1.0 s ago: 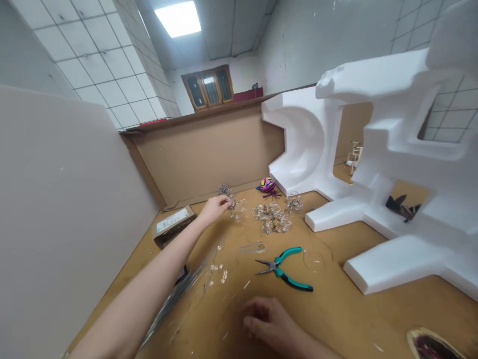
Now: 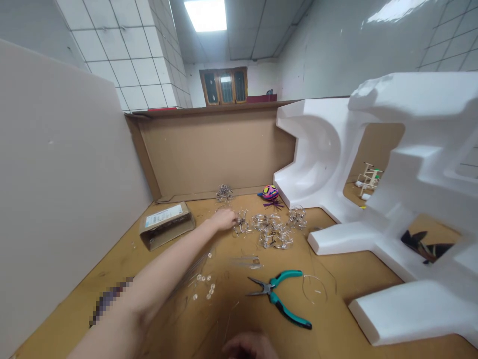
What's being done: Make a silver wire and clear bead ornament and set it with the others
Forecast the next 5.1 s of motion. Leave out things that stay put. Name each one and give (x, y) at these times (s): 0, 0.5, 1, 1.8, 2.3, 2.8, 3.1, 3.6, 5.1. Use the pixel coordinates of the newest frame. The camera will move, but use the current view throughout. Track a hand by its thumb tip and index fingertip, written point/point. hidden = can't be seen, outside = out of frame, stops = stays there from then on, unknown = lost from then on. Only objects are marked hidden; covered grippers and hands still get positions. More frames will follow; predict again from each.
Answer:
silver wire and clear bead ornament: (241, 223) (240, 216) (239, 207) (262, 320) outside outside outside (267, 275) (250, 262)

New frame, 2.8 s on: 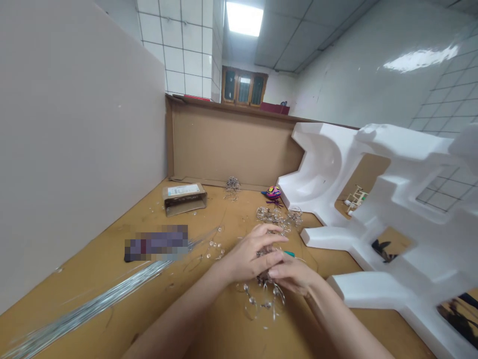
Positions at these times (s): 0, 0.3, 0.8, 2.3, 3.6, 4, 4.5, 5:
silver wire and clear bead ornament: (263, 287) (263, 299) (280, 235) (269, 226) (274, 228) (276, 225) (274, 227) (274, 236)
left hand: (281, 257)/(292, 245) (281, 249)/(292, 253) (290, 261)/(278, 229) (256, 232)/(259, 217) (260, 230)/(261, 217) (260, 235)/(261, 208) (258, 229)/(259, 215) (258, 236)/(256, 225)
right hand: (271, 272)/(254, 258) (264, 279)/(254, 262) (291, 215)/(288, 213) (290, 229)/(288, 220) (295, 231)/(294, 226) (297, 227)/(297, 223) (296, 227)/(296, 224) (294, 237)/(293, 234)

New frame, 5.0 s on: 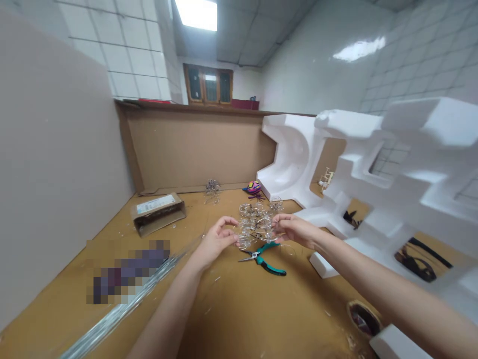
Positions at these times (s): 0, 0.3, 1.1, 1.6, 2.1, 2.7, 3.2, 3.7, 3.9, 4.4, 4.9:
silver wire and clear bead ornament: (256, 231) (252, 230) (228, 201) (225, 199) (231, 204) stops
silver wire and clear bead ornament: hidden hidden (253, 215) (255, 216) (257, 222) (260, 225) (263, 224) (266, 229) (265, 227) (282, 214) (284, 211)
left hand: (240, 235)/(237, 224) (235, 230)/(232, 222) (218, 201)/(216, 197) (228, 198)/(222, 191) (245, 220)/(244, 212) (248, 223)/(242, 216) (248, 223)/(242, 215) (252, 227)/(249, 219) (258, 227)/(261, 217) (265, 213)/(266, 211) (268, 213)/(275, 211)
right hand: (275, 228)/(274, 225) (273, 227)/(270, 223) (264, 220)/(259, 213) (261, 216)/(257, 208) (267, 217)/(260, 210) (278, 230)/(278, 222) (284, 231)/(282, 223) (288, 242)/(276, 206) (271, 243)/(263, 212) (274, 216)/(267, 212) (272, 222)/(268, 217)

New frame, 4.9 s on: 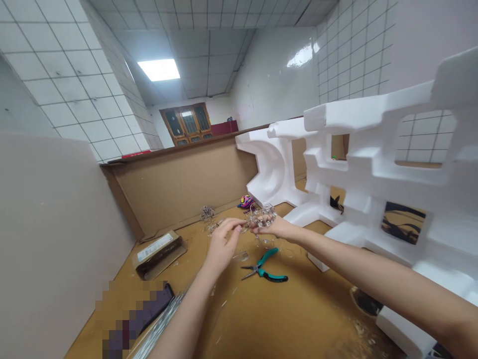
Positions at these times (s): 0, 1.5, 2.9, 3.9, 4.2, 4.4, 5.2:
silver wire and clear bead ornament: (260, 220) (257, 219) (257, 221) (224, 224) (204, 231) (195, 235) (185, 241)
left hand: (242, 228)/(249, 223) (263, 244)/(269, 231) (248, 238)/(252, 232) (227, 226)/(224, 209) (206, 227)/(202, 212) (199, 230)/(195, 219) (185, 240)/(182, 229)
right hand: (254, 233)/(252, 229) (254, 233)/(253, 234) (263, 204)/(246, 211) (263, 267)/(245, 278) (268, 270)/(252, 272) (266, 266)/(252, 268) (252, 263)/(243, 265)

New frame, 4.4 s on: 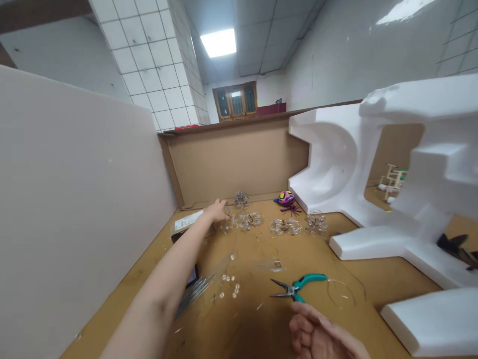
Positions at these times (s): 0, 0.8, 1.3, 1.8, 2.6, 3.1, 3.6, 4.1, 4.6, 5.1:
silver wire and clear bead ornament: (226, 220) (215, 222) (215, 223) (216, 224) (216, 224) (217, 224) (216, 221) (215, 221) (216, 222) (219, 226)
left hand: (230, 216)/(228, 203) (216, 222)/(215, 209) (210, 207)/(209, 203) (214, 219)/(213, 214) (216, 220)/(217, 214) (218, 225)/(218, 220) (219, 229)/(219, 224) (217, 224)/(217, 220) (215, 215)/(214, 211) (224, 217)/(222, 212)
right hand: (320, 314)/(295, 304) (292, 290)/(278, 285) (293, 290)/(279, 286) (291, 293)/(278, 290) stops

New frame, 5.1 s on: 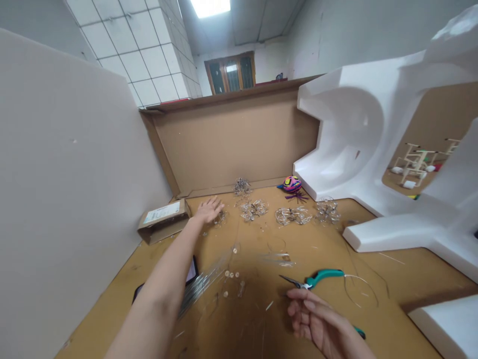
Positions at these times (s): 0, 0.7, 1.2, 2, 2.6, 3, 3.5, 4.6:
left hand: (224, 206)/(221, 200) (206, 219)/(204, 215) (209, 224)/(207, 216) (214, 222)/(212, 214) (211, 224)/(208, 215) (215, 216)/(207, 204) (206, 226)/(194, 211) (275, 311)/(270, 333)
right hand: (306, 300)/(291, 296) (280, 288)/(268, 281) (217, 225)/(225, 210) (218, 222)/(223, 210) (215, 228)/(224, 212) (214, 231)/(219, 216) (218, 242)/(223, 223) (280, 318)/(284, 332)

